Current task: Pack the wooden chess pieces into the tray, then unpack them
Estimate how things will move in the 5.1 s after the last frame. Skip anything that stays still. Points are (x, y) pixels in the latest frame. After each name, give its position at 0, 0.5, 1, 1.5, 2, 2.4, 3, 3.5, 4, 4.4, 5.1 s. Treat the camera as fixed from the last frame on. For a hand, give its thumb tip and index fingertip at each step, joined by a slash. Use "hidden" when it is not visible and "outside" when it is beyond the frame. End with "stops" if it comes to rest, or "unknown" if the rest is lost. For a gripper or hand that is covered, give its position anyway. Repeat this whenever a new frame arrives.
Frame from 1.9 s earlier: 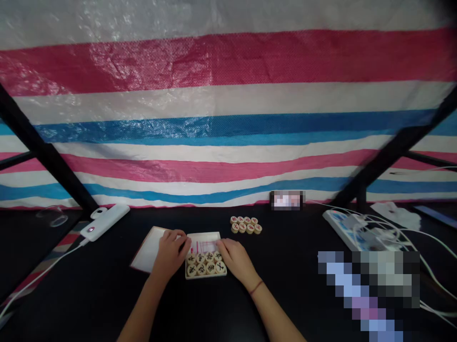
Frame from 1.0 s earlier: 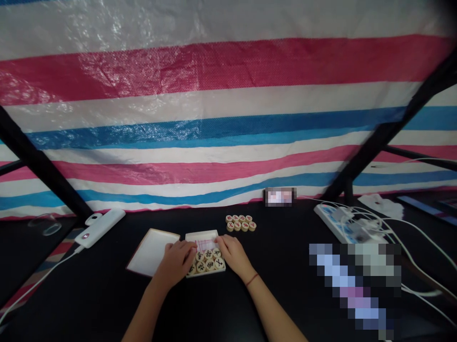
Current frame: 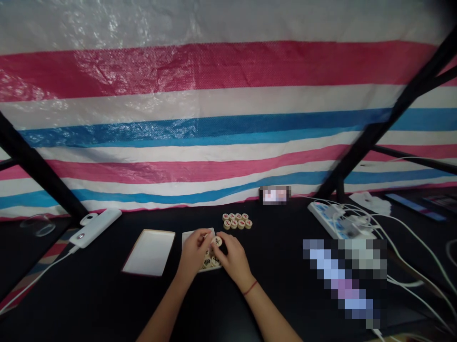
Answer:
round wooden chess piece: (218, 241) (228, 235) (229, 236) (229, 237) hidden hidden hidden hidden hidden hidden hidden
round wooden chess piece: (203, 238) (191, 237) (217, 240) (229, 233) stops
left hand: (211, 235)/(212, 234) (196, 239)/(194, 230) (208, 251)/(212, 236) (200, 244)/(204, 237) (197, 243)/(201, 237) (196, 247)/(197, 250) (198, 250)/(198, 254) (198, 249)/(200, 251) (195, 247)/(198, 249) (195, 248)/(197, 252) (206, 246)/(209, 241)
right hand: (215, 244)/(214, 236) (227, 233)/(229, 231) (217, 243)/(217, 234) (230, 237)/(228, 234) (230, 235)/(230, 232) (217, 241)/(214, 236) (224, 236)/(222, 232) (230, 234)/(230, 231) (227, 233)/(226, 229) (215, 236)/(214, 247) (206, 252)/(205, 244)

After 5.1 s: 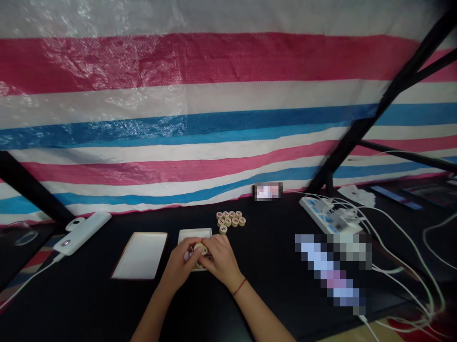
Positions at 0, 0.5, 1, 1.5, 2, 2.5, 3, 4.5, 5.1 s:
round wooden chess piece: (202, 249) (240, 229) (232, 233) (230, 231) hidden hidden hidden hidden hidden
round wooden chess piece: (191, 248) (180, 238) (187, 242) (200, 249) (224, 230) (231, 229) stops
left hand: (199, 246)/(202, 241) (186, 238)/(185, 231) (193, 242)/(188, 236) (202, 252)/(205, 238) (201, 250)/(202, 234) (181, 241)/(184, 236) (178, 242)/(182, 237) (199, 251)/(204, 249) (200, 251)/(205, 250)
right hand: (199, 253)/(198, 244) (237, 230)/(237, 221) (233, 236)/(231, 232) (211, 246)/(211, 241) (226, 234)/(223, 228) (231, 231)/(230, 226) (233, 233)/(232, 231) (209, 242)/(206, 244) (209, 242)/(206, 245)

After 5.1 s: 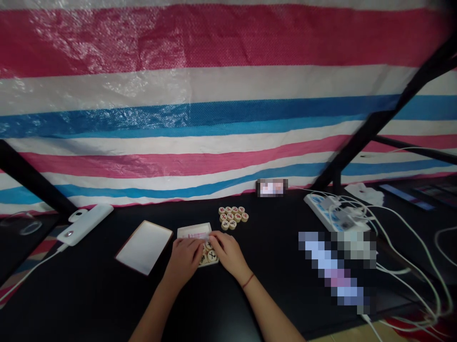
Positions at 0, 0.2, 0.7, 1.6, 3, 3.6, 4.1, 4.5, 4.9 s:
round wooden chess piece: hidden hidden hidden (226, 226) (240, 227) hidden hidden hidden hidden
round wooden chess piece: hidden hidden hidden (192, 236) (244, 222) (241, 224) stops
left hand: (201, 245)/(207, 245) (202, 246)/(208, 244) (201, 244)/(208, 238) (196, 237)/(198, 229) (183, 234)/(186, 227) (177, 237)/(180, 231) (175, 236)/(177, 230) (207, 242)/(208, 237) (209, 247)/(214, 239)
right hand: (211, 237)/(207, 239) (210, 237)/(207, 238) (212, 238)/(211, 234) (227, 229)/(227, 223) (244, 224)/(244, 215) (242, 229)/(242, 223) (242, 226)/(243, 220) (216, 232)/(208, 231) (215, 233)/(208, 230)

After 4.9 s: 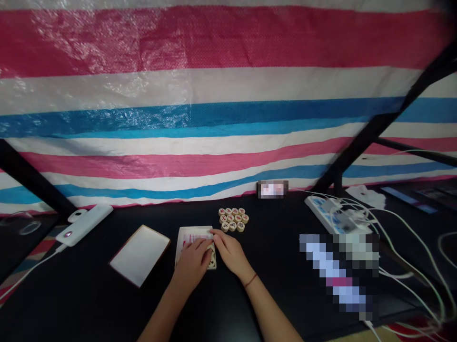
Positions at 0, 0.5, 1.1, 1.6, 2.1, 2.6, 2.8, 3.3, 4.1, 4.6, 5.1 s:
round wooden chess piece: hidden hidden (207, 243) (211, 245) (238, 224) (250, 228) (251, 229) hidden hidden hidden hidden
round wooden chess piece: hidden hidden hidden hidden (192, 239) (193, 234) (196, 236) (242, 224) (250, 226) stops
left hand: (209, 249)/(214, 241) (207, 248)/(209, 249) (207, 245)/(213, 238) (209, 247)/(212, 237) (196, 240)/(201, 237) (194, 237)/(195, 229) (198, 239)/(198, 232) (201, 243)/(203, 235) (194, 240)/(197, 238) (175, 236)/(175, 232) (178, 236)/(177, 231)
right hand: (215, 235)/(208, 232) (215, 233)/(207, 236) (214, 234)/(205, 231) (209, 249)/(204, 237) (236, 227)/(236, 220) (250, 229)/(252, 221) (230, 234)/(226, 221) (240, 228)/(239, 219) (250, 230)/(251, 226) (248, 226)/(245, 223) (213, 239)/(213, 249)

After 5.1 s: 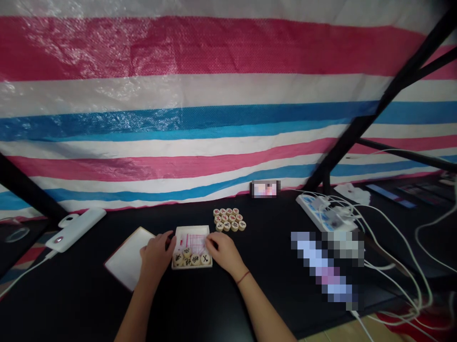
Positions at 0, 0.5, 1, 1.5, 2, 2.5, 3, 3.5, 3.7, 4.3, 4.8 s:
left hand: (172, 238)/(172, 233) (183, 241)/(186, 240) (192, 248)/(195, 243) (193, 246)/(194, 245) (195, 250)/(195, 254) (186, 250)/(191, 247) (188, 247)/(189, 251) (189, 253)/(190, 258) (189, 257)/(191, 261) (187, 241)/(186, 239) (196, 248)/(195, 244)
right hand: (208, 240)/(208, 249) (216, 239)/(209, 238) (217, 239)/(209, 238) (216, 239)/(209, 239) (216, 239)/(209, 238) (216, 239)/(209, 239) (216, 240)/(209, 239) (216, 239)/(209, 238) (216, 239)/(209, 238) (211, 239)/(206, 236) (199, 252)/(196, 245)

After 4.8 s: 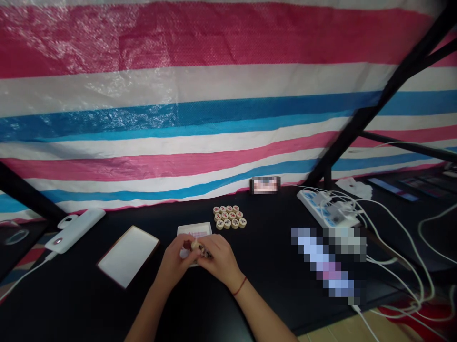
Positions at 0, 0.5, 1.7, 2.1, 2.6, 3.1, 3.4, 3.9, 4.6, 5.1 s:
round wooden chess piece: (205, 253) (223, 235) hidden (222, 232) stops
round wooden chess piece: (212, 253) (212, 253) (212, 253) (208, 256) (201, 256) (201, 257) (201, 257) (201, 255) stops
round wooden chess piece: hidden hidden (192, 259) (193, 259) hidden hidden hidden hidden (183, 256) (184, 244)
left hand: (196, 247)/(195, 243) (195, 252)/(193, 240) (189, 244)/(191, 244) (192, 252)/(194, 254) (192, 257)/(194, 260) (192, 258)/(195, 262) (191, 260)/(196, 262) (187, 256)/(194, 255) (189, 261)/(188, 254) (187, 246)/(189, 239)
right hand: (199, 251)/(196, 244) (224, 237)/(223, 234) (213, 243)/(210, 241) (205, 257)/(201, 255) (200, 267)/(194, 254) (199, 267)/(195, 258) (198, 265)/(195, 257) (198, 265)/(196, 256) (202, 260)/(200, 251) (197, 262)/(197, 246)

